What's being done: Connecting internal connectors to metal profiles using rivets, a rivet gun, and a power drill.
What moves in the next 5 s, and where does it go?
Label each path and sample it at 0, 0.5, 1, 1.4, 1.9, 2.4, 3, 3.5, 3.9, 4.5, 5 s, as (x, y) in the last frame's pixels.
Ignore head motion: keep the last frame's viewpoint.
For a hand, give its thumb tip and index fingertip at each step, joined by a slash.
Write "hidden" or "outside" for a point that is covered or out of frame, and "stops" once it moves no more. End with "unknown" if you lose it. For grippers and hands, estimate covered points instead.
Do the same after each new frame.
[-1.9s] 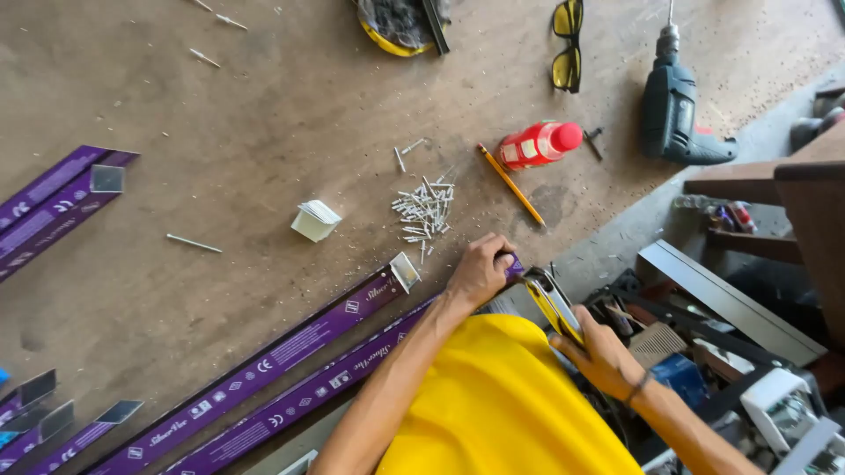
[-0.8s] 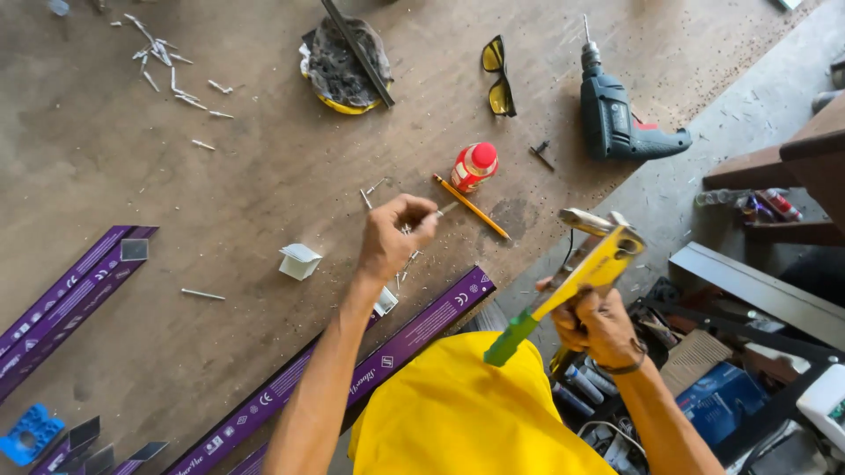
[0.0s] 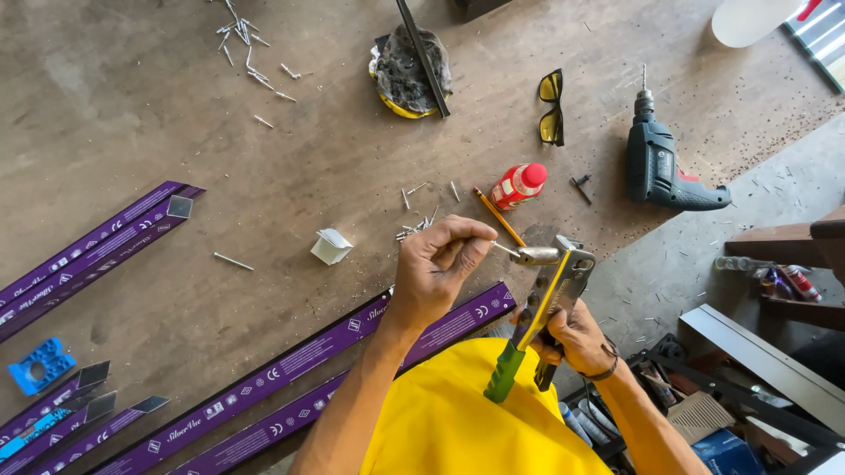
hand rivet gun with green and black grips: (551, 303) (548, 301) (516, 283) (493, 264) (497, 254) (468, 241) (444, 243) (448, 241) (443, 240) (567, 338) (553, 334)
long purple metal profile: (330, 396) (330, 396) (330, 396) (330, 396) (330, 396) (330, 396) (330, 396) (330, 396) (330, 396) (355, 382) (339, 386)
small silver rivet: (504, 249) (497, 245) (459, 208) (422, 188) (453, 190) (432, 191) (421, 194) (412, 196) (365, 157) hidden hidden
left hand: (486, 243)/(492, 238) (481, 240)/(486, 235) (487, 236)/(456, 195) (493, 234)/(411, 179) (519, 258)/(446, 184) (482, 260)/(421, 179) (455, 261)/(433, 181) (462, 254)/(416, 165) (444, 224)/(352, 156) (510, 320)/(512, 282) (503, 315)/(511, 284)
right hand: (559, 309)/(526, 310) (559, 306)/(525, 310) (493, 313)/(483, 323) (477, 291)/(481, 307) (478, 298)/(485, 307) (430, 276)/(431, 284) (417, 286)/(428, 300) (422, 282)/(434, 288) (423, 293)/(422, 298) (564, 365)/(571, 360) (543, 359)/(554, 358)

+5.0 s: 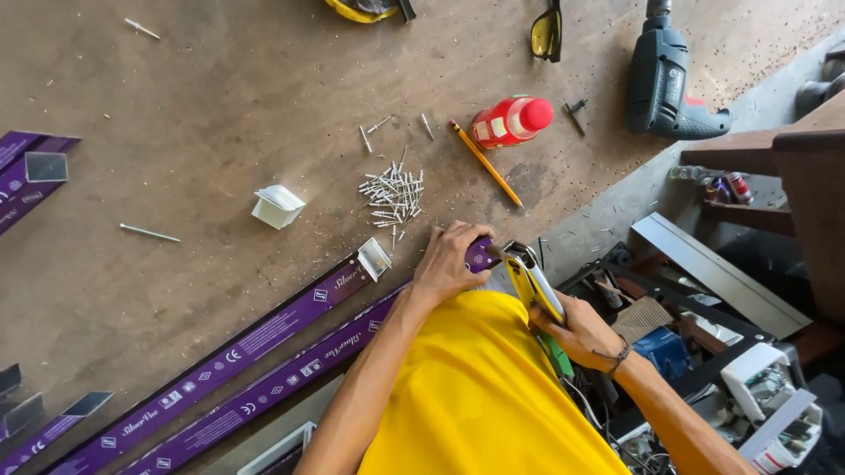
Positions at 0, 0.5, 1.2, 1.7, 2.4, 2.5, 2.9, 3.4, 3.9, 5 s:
hand rivet gun with green and black grips: (539, 293) (537, 293) (549, 130) stops
dark teal power drill: (660, 86) (660, 86) (660, 86) (701, 86) (580, 318) (579, 319) (563, 338) (553, 320) (545, 326) (539, 303)
long purple metal profile: (310, 365) (303, 369) (335, 351) (354, 342) (298, 374) (298, 376) (291, 379) (288, 381) (290, 378) (304, 369)
left hand: (484, 272)/(492, 238) (484, 270)/(491, 237) (509, 268)/(486, 232) (504, 259)/(484, 233) (497, 267)/(492, 234) (497, 268)/(491, 233) (499, 268)/(491, 230) (496, 268)/(492, 230) (498, 265)/(491, 231) (488, 271)/(495, 238)
right hand: (528, 319)/(538, 316) (532, 319)/(541, 312) (585, 123)/(651, 80) (664, 126)/(726, 60) (586, 369)/(586, 292) (583, 370)/(584, 291) (583, 406)/(556, 308) (563, 373)/(544, 283) (552, 383)/(523, 291) (550, 353)/(533, 264)

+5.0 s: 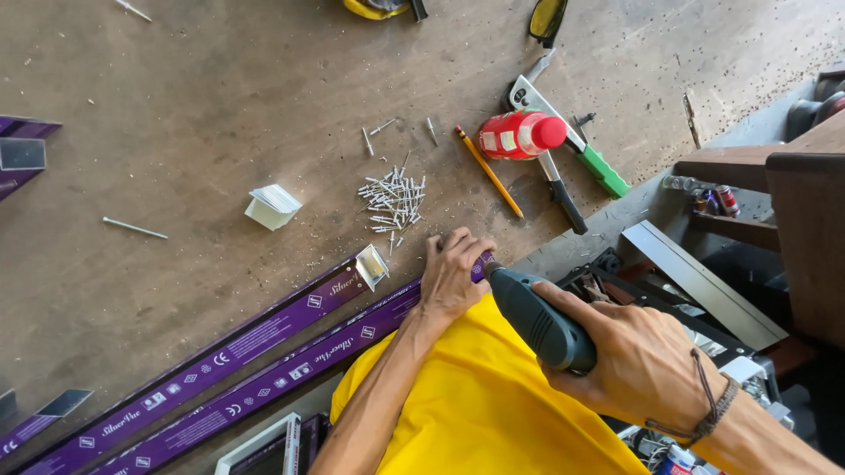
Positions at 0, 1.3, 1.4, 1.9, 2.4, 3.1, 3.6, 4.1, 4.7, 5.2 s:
hand rivet gun with green and black grips: (556, 140) (556, 140) (556, 140) (552, 131) (571, 291) (522, 291) (517, 287) (531, 295) (524, 292) (532, 288)
dark teal power drill: (539, 319) (680, 58) (676, 56) (671, 66) stops
long purple metal profile: (293, 372) (276, 397) (276, 397) (319, 372) (286, 382) (272, 385) (262, 388) (255, 393) (265, 385) (263, 386)
left hand: (485, 279)/(495, 246) (372, 184)/(366, 168) (374, 168)/(365, 155) (512, 301)/(491, 239) (490, 279)/(483, 243) stops
right hand: (549, 372)/(536, 280) (628, 121)/(682, 39) (626, 114)/(678, 37) (535, 178)/(570, 129) (567, 325)/(571, 320) (526, 317)/(536, 300) (519, 314)/(537, 299) (547, 324)/(542, 290) (547, 318)/(543, 291) (560, 328)/(543, 285)

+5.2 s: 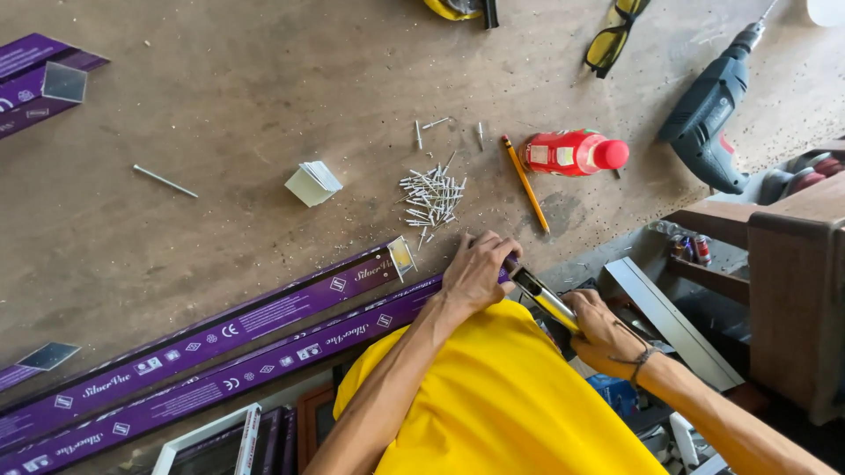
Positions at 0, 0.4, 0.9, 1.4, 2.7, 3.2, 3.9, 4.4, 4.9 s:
hand rivet gun with green and black grips: (548, 301) (538, 296) (553, 304) (570, 302) (650, 154) stops
long purple metal profile: (277, 365) (279, 368) (287, 363) (310, 358) (354, 353) (241, 428) (241, 428) (297, 374) (309, 361)
small white angle connector: hidden hidden hidden hidden hidden hidden (519, 277) (516, 259) (593, 178)
left hand: (512, 282)/(517, 255) (511, 283)/(516, 255) (515, 283)/(518, 259) (516, 286)/(518, 240) (489, 286)/(475, 252) (364, 239)/(373, 231) (441, 241)/(428, 217) (466, 274)/(491, 237) (468, 289)/(470, 245)
right hand: (572, 343)/(559, 300) (530, 321)/(546, 316) (570, 353)/(557, 318) (564, 337)/(582, 322) (652, 202)/(666, 194) (455, 202)/(449, 196) (515, 269)/(512, 253) (513, 267)/(521, 276) (668, 154)/(750, 121)

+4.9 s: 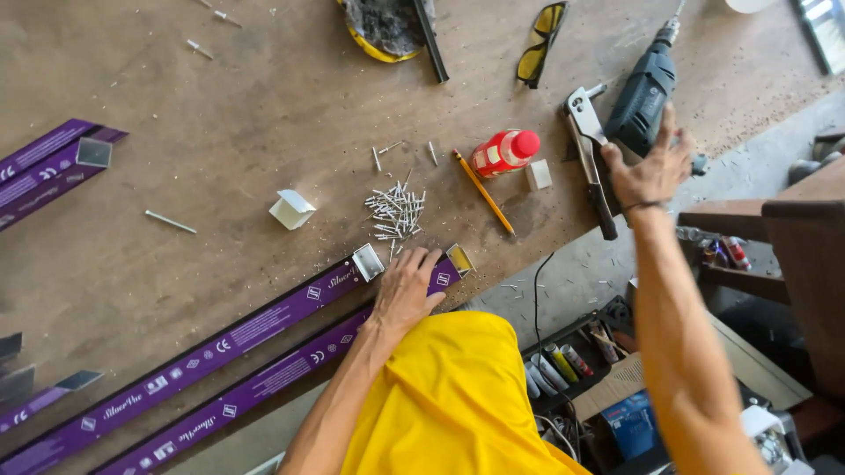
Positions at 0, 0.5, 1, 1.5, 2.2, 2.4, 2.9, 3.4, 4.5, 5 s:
dark teal power drill: (643, 106) (733, 159) (555, 364) (510, 346) (495, 329) (491, 329) (500, 329) (498, 331) (515, 357) (510, 357)
long purple metal profile: (293, 369) (250, 395) (272, 382) (275, 381) (284, 371) (284, 370) (276, 371) (285, 369) (304, 366) (302, 367)
left hand: (441, 295)/(438, 252) (446, 291)/(438, 253) (457, 285)/(437, 258) (450, 278)/(435, 260) (452, 284)/(436, 260) (453, 284)/(436, 259) (453, 282)/(437, 259) (452, 282)/(436, 258) (461, 289)/(441, 256) (459, 288)/(442, 257)
right hand: (610, 146)/(672, 104) (678, 187)/(723, 131) (545, 407)/(557, 337) (502, 394)/(515, 318) (488, 357)/(490, 285) (495, 359)/(483, 283) (499, 354)/(491, 276) (500, 366)/(480, 286) (522, 404)/(516, 317) (509, 400)/(509, 318)

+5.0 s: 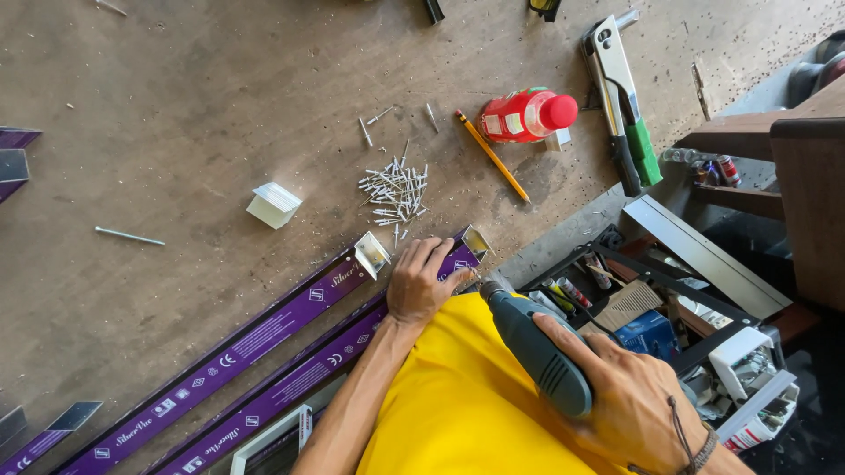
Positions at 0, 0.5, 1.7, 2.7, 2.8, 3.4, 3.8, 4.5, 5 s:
dark teal power drill: (539, 350) (536, 349) (540, 343) (533, 344) (534, 338) (685, 373) (644, 385) (636, 387) (681, 377)
long purple metal profile: (317, 373) (318, 371) (314, 371) (329, 363) (329, 362) (365, 352) (360, 352) (310, 371) (282, 392)
left hand: (473, 272)/(451, 239) (474, 272)/(451, 240) (475, 274)/(452, 239) (473, 272)/(451, 238) (473, 274)/(450, 237) (450, 248)/(447, 275) (475, 293)/(445, 270) (469, 279)/(453, 257) (465, 285)/(458, 273)
right hand: (546, 402)/(538, 313) (540, 401)/(536, 311) (555, 392)/(514, 310) (545, 368)/(495, 326) (554, 368)/(500, 322) (668, 427)/(702, 339) (627, 424)/(655, 351) (617, 425)/(646, 360) (670, 404)/(705, 347)

